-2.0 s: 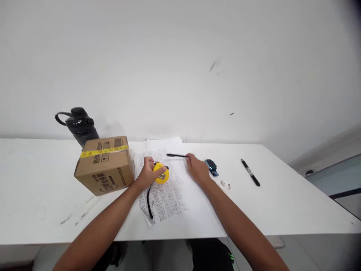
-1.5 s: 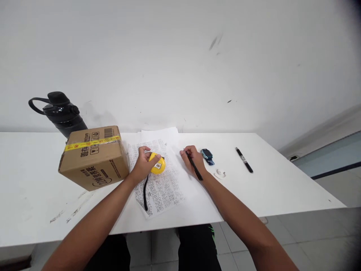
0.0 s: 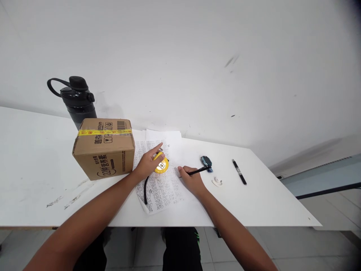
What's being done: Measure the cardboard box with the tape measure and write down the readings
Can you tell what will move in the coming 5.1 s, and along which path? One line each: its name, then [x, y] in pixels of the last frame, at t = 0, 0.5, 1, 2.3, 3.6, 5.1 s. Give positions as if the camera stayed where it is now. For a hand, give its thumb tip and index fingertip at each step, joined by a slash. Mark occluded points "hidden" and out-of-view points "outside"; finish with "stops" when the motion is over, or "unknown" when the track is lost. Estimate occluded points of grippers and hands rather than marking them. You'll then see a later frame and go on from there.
slim all-black pen: [196, 172] [195, 171] [195, 170] [196, 169] [173, 162] [173, 162]
left hand: [164, 155]/[163, 145] [165, 156]/[158, 151] [165, 155]/[165, 149] [163, 155]/[162, 151] [165, 156]/[158, 153] [167, 164]/[164, 152]
right hand: [179, 168]/[185, 178] [179, 168]/[187, 178] [180, 168]/[189, 177] [182, 167]/[190, 177] [186, 162]/[186, 155] [182, 163]/[180, 159]

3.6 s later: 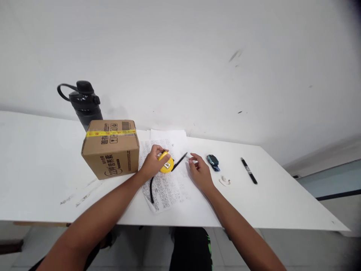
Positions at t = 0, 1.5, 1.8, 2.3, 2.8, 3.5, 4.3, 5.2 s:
yellow tape measure: [166, 163] [168, 166] [168, 166] [168, 166] [167, 163] [162, 159] [166, 188] [165, 199]
small printed cardboard box with yellow tape: [111, 148] [111, 148] [111, 148] [111, 148] [111, 148] [111, 148] [111, 148] [108, 158]
left hand: [170, 155]/[163, 152] [171, 163]/[168, 151] [171, 163]/[169, 151] [171, 162]/[168, 151] [169, 156]/[163, 147] [162, 150]/[154, 141] [165, 185]/[159, 163] [94, 143]/[100, 135]
right hand: [191, 161]/[191, 154] [187, 162]/[185, 158] [187, 163]/[183, 159] [186, 163]/[183, 160] [181, 167]/[179, 161] [173, 176]/[174, 158] [170, 183]/[163, 167] [166, 200]/[169, 199]

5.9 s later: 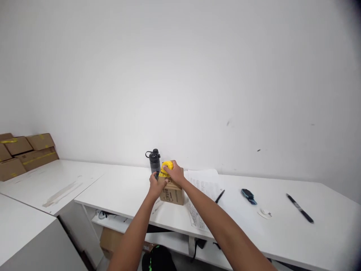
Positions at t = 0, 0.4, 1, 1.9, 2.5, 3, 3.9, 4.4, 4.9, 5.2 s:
yellow tape measure: [167, 167] [164, 167] [164, 168] [190, 172] [191, 170] [188, 170] [172, 163] [164, 164] [162, 166] [169, 175]
left hand: [166, 180]/[156, 172] [168, 175]/[161, 169] [169, 175]/[165, 171] [168, 173]/[164, 169] [168, 173]/[164, 169] [167, 173]/[163, 169] [161, 174]/[154, 172] [158, 170]/[156, 168] [157, 171]/[160, 168] [158, 171]/[161, 169]
right hand: [164, 167]/[168, 164] [163, 170]/[164, 165] [161, 171]/[164, 166] [187, 177]/[192, 172] [188, 175]/[192, 170] [185, 174]/[190, 169] [169, 162]/[178, 154] [162, 166]/[163, 157] [161, 169]/[161, 161] [168, 178]/[167, 168]

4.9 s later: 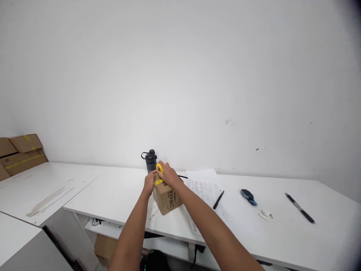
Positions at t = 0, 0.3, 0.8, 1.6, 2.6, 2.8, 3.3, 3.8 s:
yellow tape measure: [160, 169] [167, 179] [167, 178] [163, 185] [148, 185] [157, 188] [161, 186] [149, 188]
small printed cardboard box with yellow tape: [168, 196] [167, 194] [167, 195] [149, 206] [158, 206] stops
left hand: [155, 174]/[158, 171] [155, 174]/[159, 172] [155, 174]/[158, 172] [133, 199]/[131, 191] [146, 195]/[143, 188] [146, 194]/[144, 188] [146, 195]/[141, 189] [146, 195]/[144, 189]
right hand: [159, 172]/[159, 163] [166, 182]/[165, 171] [166, 181]/[166, 170] [161, 185]/[165, 177] [148, 189]/[145, 178] [159, 194]/[155, 180] [160, 191]/[156, 178] [150, 192]/[147, 182]

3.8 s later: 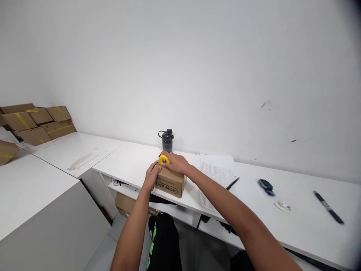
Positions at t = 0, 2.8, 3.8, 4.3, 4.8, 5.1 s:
yellow tape measure: [164, 160] hidden [206, 176] stops
slim all-black pen: [232, 184] [221, 169] [255, 193] [252, 194] stops
right hand: [165, 164]/[162, 155] [238, 177]/[232, 174] [242, 186]/[243, 197] stops

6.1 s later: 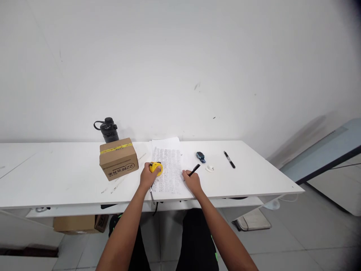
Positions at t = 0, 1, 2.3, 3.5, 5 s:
yellow tape measure: [157, 169] [157, 169] [155, 170] [126, 164] [149, 166]
slim all-black pen: [193, 171] [193, 171] [168, 179] stops
small printed cardboard box with yellow tape: [118, 159] [118, 159] [118, 159] [122, 183] [124, 182]
left hand: [159, 167]/[154, 166] [159, 167]/[154, 167] [159, 173]/[153, 166] [105, 182]/[102, 170] [105, 177]/[102, 169]
right hand: [184, 171]/[188, 179] [184, 171]/[188, 180] [173, 167]/[172, 159] [120, 175]/[123, 163] [148, 178]/[147, 170]

